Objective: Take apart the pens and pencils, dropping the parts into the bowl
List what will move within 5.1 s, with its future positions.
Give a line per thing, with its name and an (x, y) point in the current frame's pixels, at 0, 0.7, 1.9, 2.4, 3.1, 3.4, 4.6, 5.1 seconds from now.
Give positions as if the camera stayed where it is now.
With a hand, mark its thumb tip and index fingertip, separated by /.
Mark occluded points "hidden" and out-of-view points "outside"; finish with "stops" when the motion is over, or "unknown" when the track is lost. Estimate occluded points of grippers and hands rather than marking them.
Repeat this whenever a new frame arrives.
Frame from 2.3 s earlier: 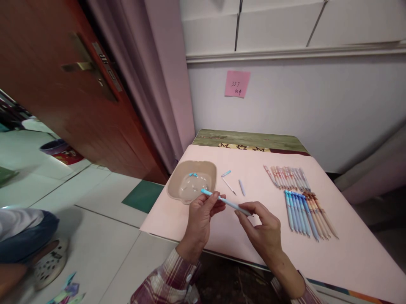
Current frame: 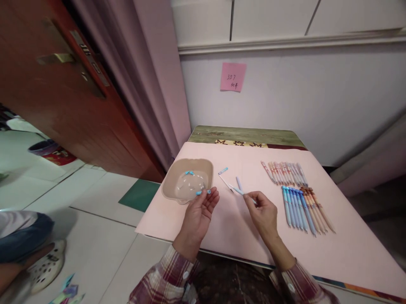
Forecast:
blue pen top section: (203, 193) (215, 177) (159, 164) (159, 163) (159, 163) (157, 164) (191, 166) (205, 166)
left hand: (207, 190)/(209, 190) (224, 179)/(220, 183) (170, 165)/(168, 166) (169, 162)/(168, 164) (169, 163)/(167, 164) (167, 164)/(165, 166) (195, 164)/(195, 165) (211, 164)/(210, 165)
right hand: (246, 195)/(247, 199) (224, 174)/(219, 181) (200, 168)/(197, 160) (187, 172)/(189, 174) (196, 166)/(195, 168) (191, 175)/(191, 174) (201, 166)/(202, 167) (216, 166)/(216, 169)

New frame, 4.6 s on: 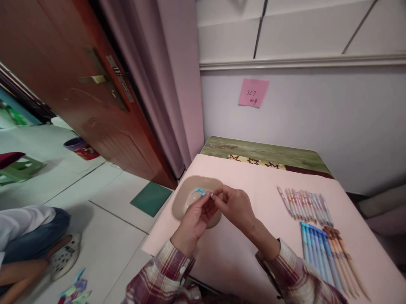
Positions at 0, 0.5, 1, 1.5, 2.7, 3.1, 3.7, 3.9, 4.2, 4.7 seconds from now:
blue pen top section: (206, 194) (220, 197) (230, 198) (223, 197) (225, 199) (216, 195) (217, 197) (217, 195) (217, 196) (221, 196)
left hand: (210, 193)/(210, 193) (227, 197)/(225, 197) (229, 199)/(231, 198) (221, 198)/(223, 196) (228, 200)/(229, 199) (216, 195)/(218, 195) (219, 198)/(220, 194) (220, 196)/(221, 194) (221, 196)/(223, 196) (229, 199)/(229, 198)
right hand: (216, 196)/(216, 196) (233, 200)/(232, 201) (247, 196)/(245, 198) (246, 194)/(243, 195) (237, 202)/(233, 200) (248, 203)/(249, 205) (250, 217)/(251, 218) (252, 215)/(253, 214) (249, 218)/(247, 216) (249, 213)/(249, 210)

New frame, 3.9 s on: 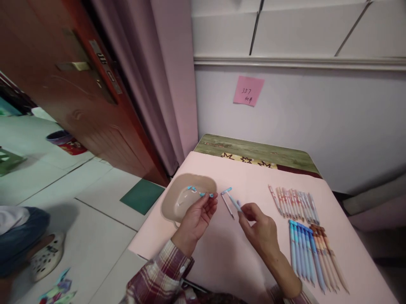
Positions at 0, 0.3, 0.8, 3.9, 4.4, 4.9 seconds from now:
light blue pen barrel with refill: (238, 208) (230, 211) (234, 209) hidden hidden (240, 197)
left hand: (209, 196)/(211, 194) (211, 196)/(212, 195) (219, 199)/(218, 198) (229, 141)/(228, 138) unknown

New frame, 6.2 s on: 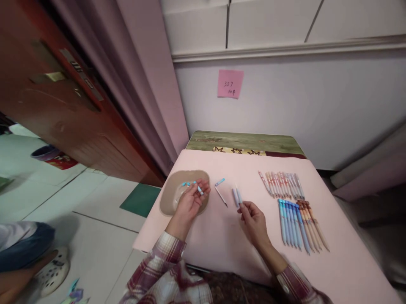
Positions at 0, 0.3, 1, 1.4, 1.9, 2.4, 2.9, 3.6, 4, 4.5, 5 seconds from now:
blue pen top section: (199, 188) (198, 189) (177, 186) (175, 189) (165, 186) (167, 187) (180, 189) (207, 187) (198, 189) (229, 209) (234, 208)
light blue pen barrel with refill: (240, 200) (251, 203) (234, 213) (231, 211) (231, 211) (231, 210) (229, 204) (232, 204) (237, 213) hidden hidden
left hand: (198, 184)/(201, 181) (197, 185)/(198, 182) (174, 184)/(176, 182) (174, 189)/(173, 185) (165, 187)/(164, 185) (165, 188)/(166, 186) (180, 188)/(180, 186) (206, 186)/(205, 185) (198, 189)/(197, 186) (222, 203)/(224, 204) (187, 193)/(189, 193)
right hand: (242, 206)/(240, 208) (249, 210)/(248, 212) (234, 222)/(236, 224) (233, 219)/(232, 217) (223, 210)/(221, 212) (233, 210)/(234, 210) (231, 207)/(229, 210) (234, 209)/(233, 209) (237, 214)/(237, 210) (230, 211)/(228, 205) (236, 203)/(232, 203)

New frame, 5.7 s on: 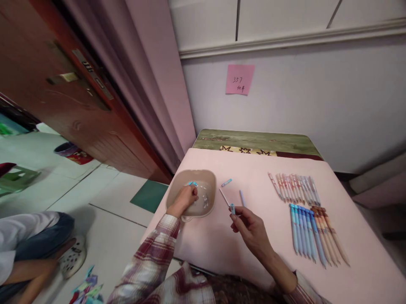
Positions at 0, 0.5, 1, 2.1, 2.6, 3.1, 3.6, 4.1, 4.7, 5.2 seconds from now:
left hand: (196, 198)/(196, 197) (194, 198)/(196, 197) (203, 190)/(205, 190) (225, 203)/(231, 204) (222, 206)/(227, 201) (202, 194)/(205, 195) (204, 192)/(206, 193) (222, 198)/(225, 201) (223, 201)/(229, 203) (230, 202)/(239, 198)

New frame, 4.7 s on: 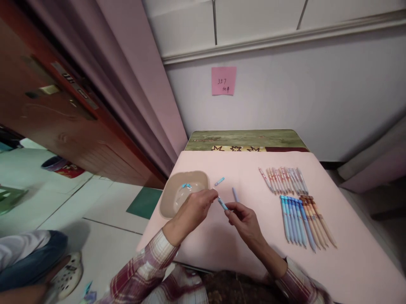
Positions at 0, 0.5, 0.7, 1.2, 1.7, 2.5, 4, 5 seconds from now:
blue pen top section: (223, 204) (225, 203) (226, 203) (209, 192) (214, 201) (215, 196) stops
light blue pen barrel with refill: hidden hidden hidden (236, 213) (242, 202) (241, 209) (234, 210) (232, 211)
left hand: (212, 200)/(219, 201) (218, 200)/(227, 195) (224, 202)/(224, 189) (212, 193)/(211, 185) (213, 199)/(218, 197) (221, 198)/(219, 196) (225, 200)/(223, 197) (224, 199)/(223, 199)
right hand: (227, 211)/(223, 207) (228, 211)/(225, 207) (230, 209)/(226, 204) (239, 210)/(241, 209) (238, 203)/(239, 204) (239, 211)/(237, 202) (235, 212)/(237, 220) (235, 208)/(232, 221)

